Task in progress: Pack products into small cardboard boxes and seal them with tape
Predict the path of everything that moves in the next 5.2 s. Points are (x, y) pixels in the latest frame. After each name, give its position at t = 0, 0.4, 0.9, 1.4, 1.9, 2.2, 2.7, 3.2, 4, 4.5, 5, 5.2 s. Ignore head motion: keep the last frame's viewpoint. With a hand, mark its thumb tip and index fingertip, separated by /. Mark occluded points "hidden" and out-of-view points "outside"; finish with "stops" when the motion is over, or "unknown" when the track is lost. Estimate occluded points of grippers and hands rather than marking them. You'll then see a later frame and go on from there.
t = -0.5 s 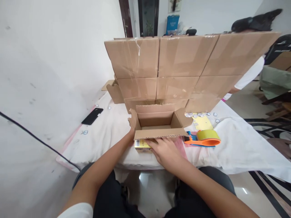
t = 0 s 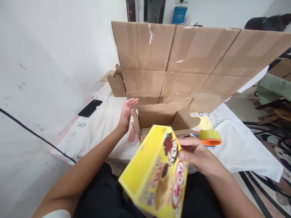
small brown cardboard box: (161, 121) (158, 136) (164, 145) (157, 136) (156, 135) (156, 134) (154, 133) (162, 137) (173, 140) (174, 143) (175, 145) (174, 142)
yellow snack box: (157, 173) (163, 150) (166, 136) (163, 135) (163, 133) (162, 134) (161, 134) (162, 131) (172, 134) stops
left hand: (131, 108)/(135, 102) (137, 126)/(147, 107) (140, 132)/(153, 113) (141, 125)/(147, 111) (142, 125)/(147, 111) (143, 124)/(147, 111) (142, 124)/(147, 111) (145, 118)/(148, 108) (152, 124)/(150, 109) (152, 124)/(151, 118) (150, 125)/(150, 124) (150, 125)/(151, 124)

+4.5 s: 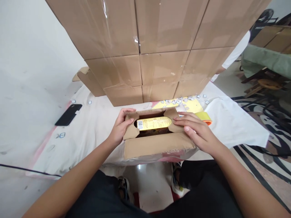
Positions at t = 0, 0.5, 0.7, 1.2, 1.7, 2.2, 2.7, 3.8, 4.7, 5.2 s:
small brown cardboard box: (157, 136) (154, 136) (153, 132) (158, 134) (157, 135) (164, 139) (158, 131) (153, 129) stops
orange tape dispenser with yellow roll: (204, 118) (204, 118) (204, 118) (204, 118) (197, 124) (195, 120) (196, 116) (215, 124) (227, 130) (225, 129)
left hand: (134, 119)/(133, 111) (132, 120)/(133, 119) (133, 119)/(134, 118) (146, 144)/(156, 131) (145, 141)/(153, 132) (163, 140)/(156, 136) (148, 131)/(151, 125) (220, 132)/(222, 141) (242, 145)/(229, 151) (248, 149)/(229, 152)
right hand: (184, 129)/(173, 123) (177, 147)/(178, 118) (176, 131)/(176, 115) (177, 124)/(176, 108) (209, 116)/(207, 120) (194, 115)/(195, 117) (198, 108)/(198, 109) (238, 121)/(213, 123) (250, 133)/(223, 127) (247, 129)/(224, 125)

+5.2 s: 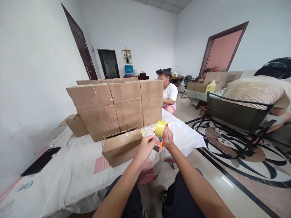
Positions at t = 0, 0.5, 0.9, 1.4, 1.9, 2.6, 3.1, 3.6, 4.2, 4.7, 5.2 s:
left hand: (160, 138)/(158, 143) (158, 139)/(157, 144) (158, 140)/(157, 146) (157, 140)/(155, 145) (163, 147)/(161, 151) (161, 147)/(160, 153) (157, 146)/(157, 151) (153, 145)/(152, 151) (156, 148)/(154, 154) (158, 147)/(155, 155) (159, 145)/(157, 152)
right hand: (164, 130)/(159, 132) (164, 130)/(159, 132) (161, 131)/(158, 134) (160, 130)/(157, 135) (169, 126)/(167, 131) (168, 126)/(165, 131) (166, 126)/(166, 133) (161, 130)/(163, 133) (161, 132)/(164, 134) (163, 132)/(166, 134) (166, 129)/(165, 132)

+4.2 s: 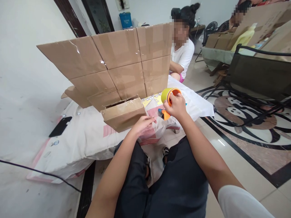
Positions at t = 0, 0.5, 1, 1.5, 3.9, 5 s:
orange tape dispenser with yellow roll: (168, 102) (168, 101) (168, 102) (163, 107) (165, 111) (166, 113)
left hand: (158, 117)/(156, 123) (160, 116)/(157, 124) (161, 115)/(159, 122) (159, 114)/(158, 120) (167, 117)/(164, 121) (164, 121)/(161, 125)
right hand: (165, 101)/(168, 103) (167, 101)/(170, 103) (171, 97)/(170, 101) (167, 100)/(167, 104) (170, 103)/(168, 106) (170, 103)/(167, 107)

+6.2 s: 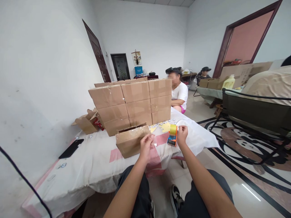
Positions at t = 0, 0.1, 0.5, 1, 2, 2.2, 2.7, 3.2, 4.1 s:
strip of clear tape: hidden hidden (158, 139) (159, 138) (128, 130) (120, 129) (119, 134) stops
right hand: (179, 127)/(179, 127) (176, 126)/(176, 126) (161, 137)/(160, 137) (163, 138)/(161, 139) (128, 130)/(130, 128) (119, 130)/(122, 126) (119, 134)/(121, 129) stops

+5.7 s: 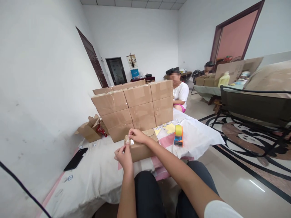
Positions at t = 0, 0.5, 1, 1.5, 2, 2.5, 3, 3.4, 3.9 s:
small brown cardboard box: (141, 148) (141, 148) (141, 148) (141, 148) (141, 148) (141, 147) (141, 144) (142, 142) (142, 141)
strip of clear tape: (129, 141) (127, 142) (126, 141) (125, 144) (126, 144) (127, 143) (146, 135) stops
left hand: (127, 144)/(127, 146) (126, 145)/(126, 146) (122, 147)/(122, 147) (123, 145)/(123, 146) (128, 145)/(125, 145) (128, 146)/(124, 145) (135, 146)/(135, 143) stops
right hand: (129, 137)/(129, 137) (129, 136)/(130, 136) (128, 137)/(129, 133) (128, 141)/(128, 136) (129, 141)/(128, 137) (131, 137)/(132, 137) (156, 123)/(158, 122) (163, 127)/(161, 127) (161, 127)/(160, 128)

